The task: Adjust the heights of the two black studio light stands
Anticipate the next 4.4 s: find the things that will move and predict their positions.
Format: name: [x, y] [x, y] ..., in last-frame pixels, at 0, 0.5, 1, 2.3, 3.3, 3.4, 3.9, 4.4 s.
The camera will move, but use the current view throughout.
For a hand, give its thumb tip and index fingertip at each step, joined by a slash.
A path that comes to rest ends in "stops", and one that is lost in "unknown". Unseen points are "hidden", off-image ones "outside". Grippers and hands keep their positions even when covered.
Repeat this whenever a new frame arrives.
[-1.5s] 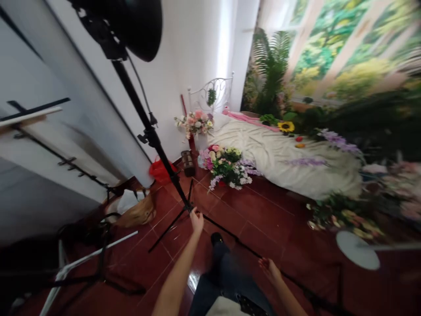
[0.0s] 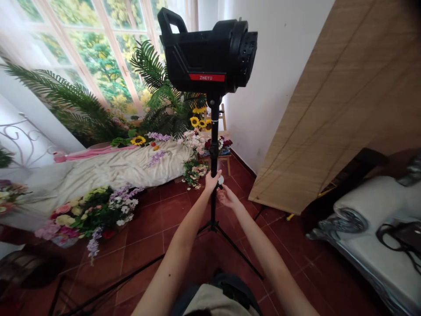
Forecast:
black light stand with ZHEYU LED light: [214, 150] [212, 150] [211, 149] [213, 154] [213, 169] [213, 170] stops
left hand: [221, 171]/[219, 174] [218, 170]/[218, 174] [219, 170]/[218, 175] [219, 176]/[218, 177] [220, 180]/[215, 176] stops
right hand: [222, 185]/[219, 189] [219, 186]/[222, 188] [221, 185]/[221, 190] [208, 158]/[214, 148] [209, 174]/[212, 165] [209, 175]/[212, 166] [209, 175]/[211, 169] [219, 189]/[222, 180]

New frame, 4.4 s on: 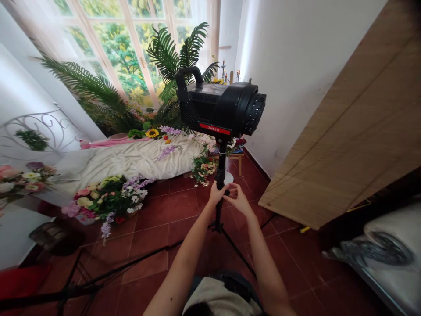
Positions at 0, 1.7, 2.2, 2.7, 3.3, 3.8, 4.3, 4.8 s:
black light stand with dome reflector lamp: [43, 299] [43, 299] [43, 299] [43, 299] [43, 299] [43, 299] [43, 299] outside
right hand: [225, 196]/[230, 186] [227, 194]/[228, 197] [229, 188]/[227, 198] [227, 192]/[233, 198] [226, 194]/[231, 199] unknown

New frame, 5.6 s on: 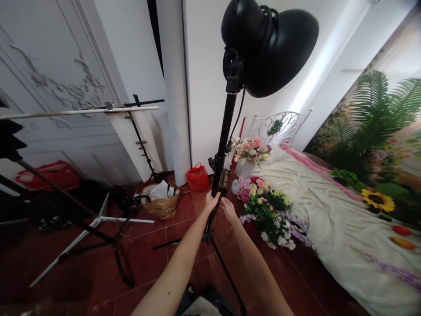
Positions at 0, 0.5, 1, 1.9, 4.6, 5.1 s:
black light stand with dome reflector lamp: [219, 162] [220, 160] [220, 161] [219, 160] [214, 184] [216, 183]
left hand: [221, 193]/[219, 194] [221, 193]/[219, 194] [219, 192]/[219, 194] [218, 191]/[218, 194] [215, 203]/[216, 198] [218, 201]/[216, 196]

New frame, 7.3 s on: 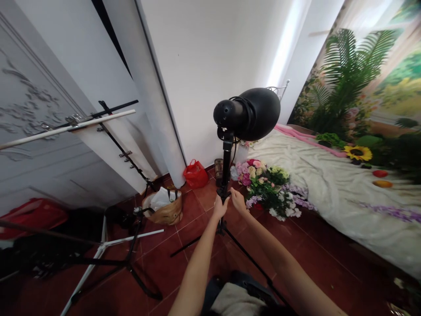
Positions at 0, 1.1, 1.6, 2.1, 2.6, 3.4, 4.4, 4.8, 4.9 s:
black light stand with dome reflector lamp: [224, 182] [223, 189] [236, 191] [269, 233] hidden hidden hidden hidden hidden
left hand: [228, 198]/[226, 194] [228, 200]/[221, 193] [231, 201]/[221, 196] outside unknown
right hand: [232, 189]/[228, 194] [230, 211]/[233, 224] [285, 267]/[287, 280] unknown

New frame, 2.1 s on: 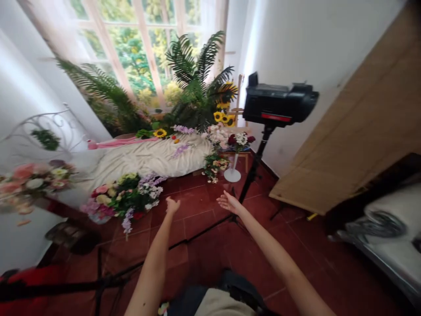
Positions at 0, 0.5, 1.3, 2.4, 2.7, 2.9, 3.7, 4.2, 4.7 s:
black light stand with ZHEYU LED light: [255, 165] [261, 157] [259, 155] [259, 156] [259, 156] [258, 157] [268, 123] [266, 128] [264, 128]
left hand: [179, 200]/[172, 198] [258, 168]/[255, 162] [266, 160]/[262, 165] stops
right hand: [224, 192]/[221, 198] [267, 175]/[265, 176] [263, 177]/[262, 175] [263, 174]/[264, 174] [260, 167]/[263, 160] [254, 164]/[257, 160] [265, 123]/[266, 124] [265, 130]/[269, 126] [267, 172]/[267, 170]

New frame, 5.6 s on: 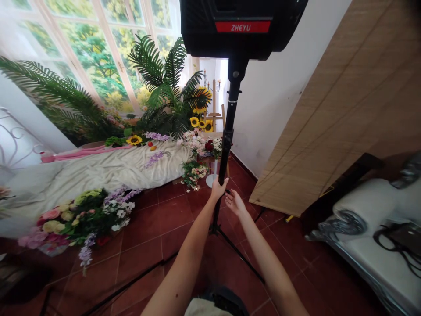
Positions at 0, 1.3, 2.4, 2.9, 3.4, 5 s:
left hand: [228, 178]/[226, 180] [229, 179]/[225, 181] outside outside outside outside

